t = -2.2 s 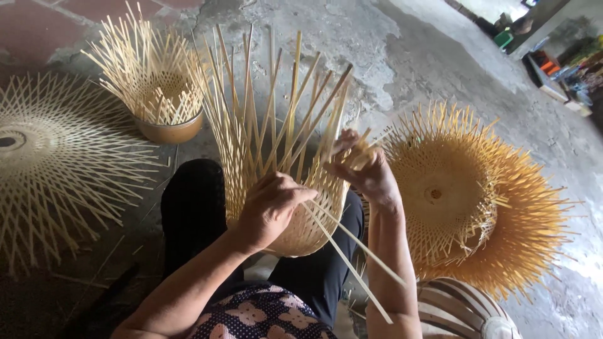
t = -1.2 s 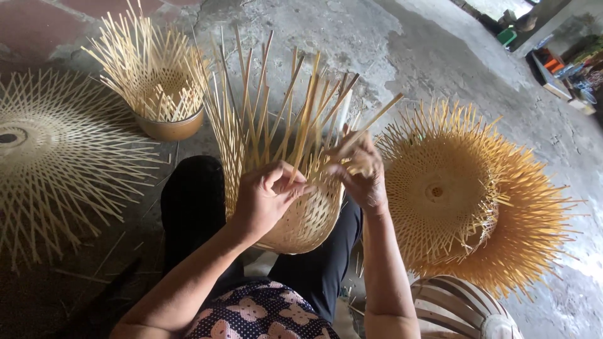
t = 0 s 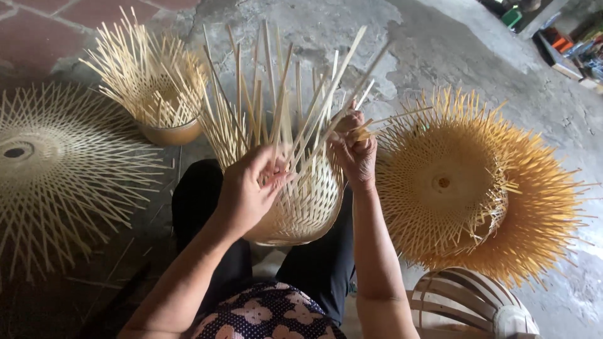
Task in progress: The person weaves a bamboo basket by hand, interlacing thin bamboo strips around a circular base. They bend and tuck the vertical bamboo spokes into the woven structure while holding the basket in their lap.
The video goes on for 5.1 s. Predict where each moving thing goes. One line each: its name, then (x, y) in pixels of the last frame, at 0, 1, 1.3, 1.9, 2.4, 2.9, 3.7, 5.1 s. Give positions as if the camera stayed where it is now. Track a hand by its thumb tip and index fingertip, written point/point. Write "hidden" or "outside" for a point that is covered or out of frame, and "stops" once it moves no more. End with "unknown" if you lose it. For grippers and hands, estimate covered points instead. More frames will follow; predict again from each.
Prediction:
left hand: (293, 174)/(285, 155) (304, 191)/(304, 190) (299, 191)/(304, 191) (295, 189)/(299, 190) (300, 187)/(292, 179) (308, 175)/(304, 165) (307, 179)/(299, 165) (305, 185)/(301, 168)
right hand: (330, 135)/(342, 140) (330, 152)/(339, 126) (323, 155)/(335, 137) (305, 169)/(314, 145) (328, 152)/(337, 136) (342, 137)/(345, 133) (329, 142)/(333, 141) (329, 140)/(330, 142)

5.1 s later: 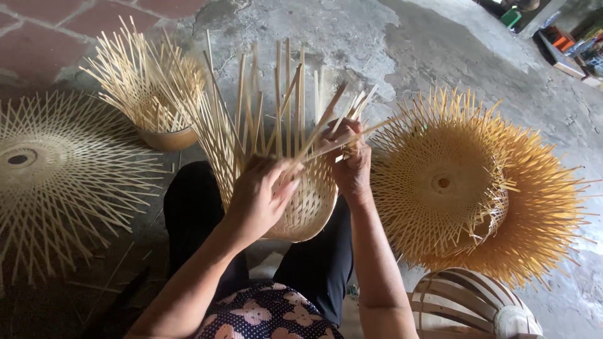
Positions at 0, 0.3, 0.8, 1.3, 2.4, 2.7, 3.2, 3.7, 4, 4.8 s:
left hand: (300, 185)/(295, 168) (296, 192)/(302, 177) (292, 197)/(297, 189) (290, 198)/(296, 196) (293, 186)/(285, 177) (295, 184)/(291, 169) (295, 183)/(293, 175) (284, 172)/(276, 143) (289, 176)/(284, 162) (305, 190)/(308, 187)
right hand: (323, 140)/(324, 142) (317, 158)/(324, 154) (309, 157)/(316, 141) (304, 163)/(309, 155) (314, 154)/(318, 140) (313, 150)/(320, 136) (312, 150)/(318, 140) (334, 147)/(335, 132) (329, 140)/(331, 133) (335, 135)/(341, 136)

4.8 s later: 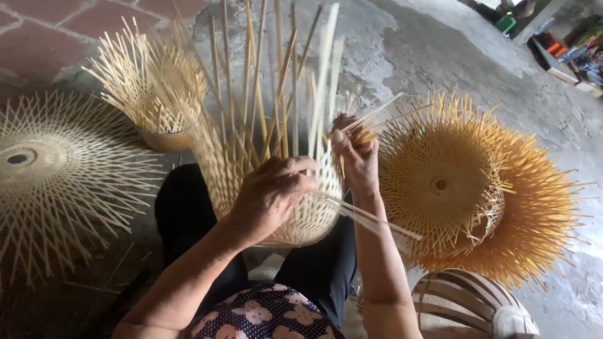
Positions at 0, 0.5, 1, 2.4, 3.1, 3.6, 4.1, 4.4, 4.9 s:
left hand: (307, 192)/(310, 188) (313, 197)/(313, 192) (312, 196)/(312, 195) (312, 191)/(306, 187) (308, 189)/(298, 182) (303, 190)/(302, 183) (295, 173)/(286, 169) (296, 197)/(293, 192) (290, 196)/(295, 197)
right hand: (336, 138)/(342, 139) (324, 148)/(326, 136) (331, 160)/(344, 162) (324, 176)/(323, 157) (341, 167)/(344, 156) (349, 136)/(352, 123) (324, 144)/(328, 138) (320, 156)/(328, 141) (304, 166)/(317, 149)

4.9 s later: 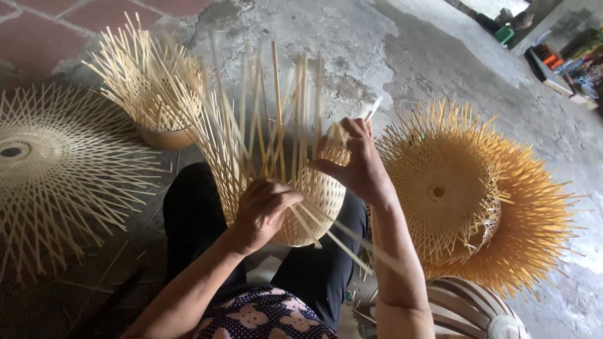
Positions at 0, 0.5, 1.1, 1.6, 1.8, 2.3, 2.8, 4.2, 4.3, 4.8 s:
left hand: (293, 198)/(298, 198) (297, 199)/(301, 198) (299, 190)/(291, 184) (297, 191)/(292, 183) (296, 191)/(291, 181) (295, 191)/(292, 190) (309, 192)/(301, 181) (294, 198)/(296, 184) (295, 199)/(297, 187) (293, 204)/(302, 204)
right hand: (308, 168)/(322, 152) (313, 178)/(311, 162) (321, 180)/(322, 172) (319, 170)/(325, 153) (315, 177)/(322, 156) (320, 160)/(322, 140) (323, 162)/(331, 144) (322, 156)/(328, 153) (321, 156)/(327, 151) (312, 165)/(315, 148)

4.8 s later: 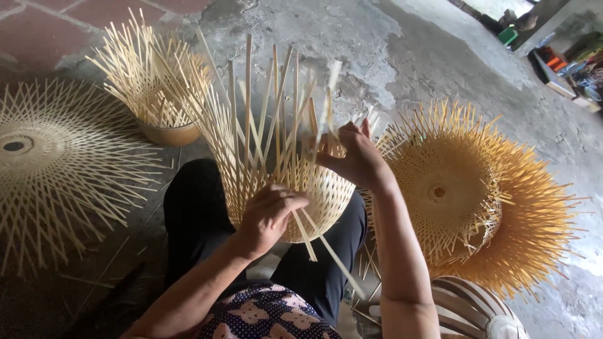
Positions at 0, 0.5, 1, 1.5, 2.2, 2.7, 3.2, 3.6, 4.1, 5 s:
left hand: (294, 200)/(302, 200) (297, 200)/(300, 202) (298, 192)/(286, 186) (293, 191)/(288, 186) (291, 183)/(290, 159) (294, 190)/(293, 164) (299, 195)/(296, 188) (293, 194)/(296, 194) (302, 193)/(293, 190) (299, 191)/(294, 184)
right hand: (313, 162)/(316, 145) (304, 175)/(308, 158) (318, 185)/(320, 170) (320, 152)/(322, 153) (333, 154)/(337, 135) (330, 149)/(336, 139) (330, 156)/(334, 141) (316, 166)/(323, 151) (321, 192)/(324, 176) (332, 157)/(337, 136)

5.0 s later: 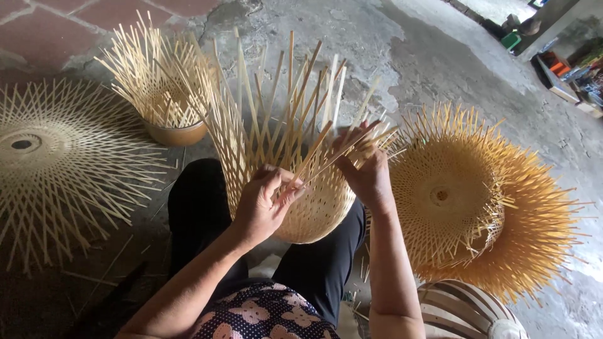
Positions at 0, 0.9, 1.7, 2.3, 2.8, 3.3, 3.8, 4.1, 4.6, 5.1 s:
left hand: (301, 190)/(296, 183) (298, 192)/(296, 197) (296, 190)/(292, 185) (299, 190)/(296, 186) (301, 189)/(299, 161) (305, 188)/(300, 155) (306, 196)/(299, 181) (310, 198)/(305, 191) stops
right hand: (334, 157)/(339, 136) (311, 174)/(317, 155) (316, 158)/(327, 151) (332, 156)/(342, 123) (333, 147)/(342, 129) (337, 147)/(341, 146) (339, 157)/(345, 146) (326, 159)/(331, 151) (328, 166)/(338, 151) (327, 175)/(325, 152)

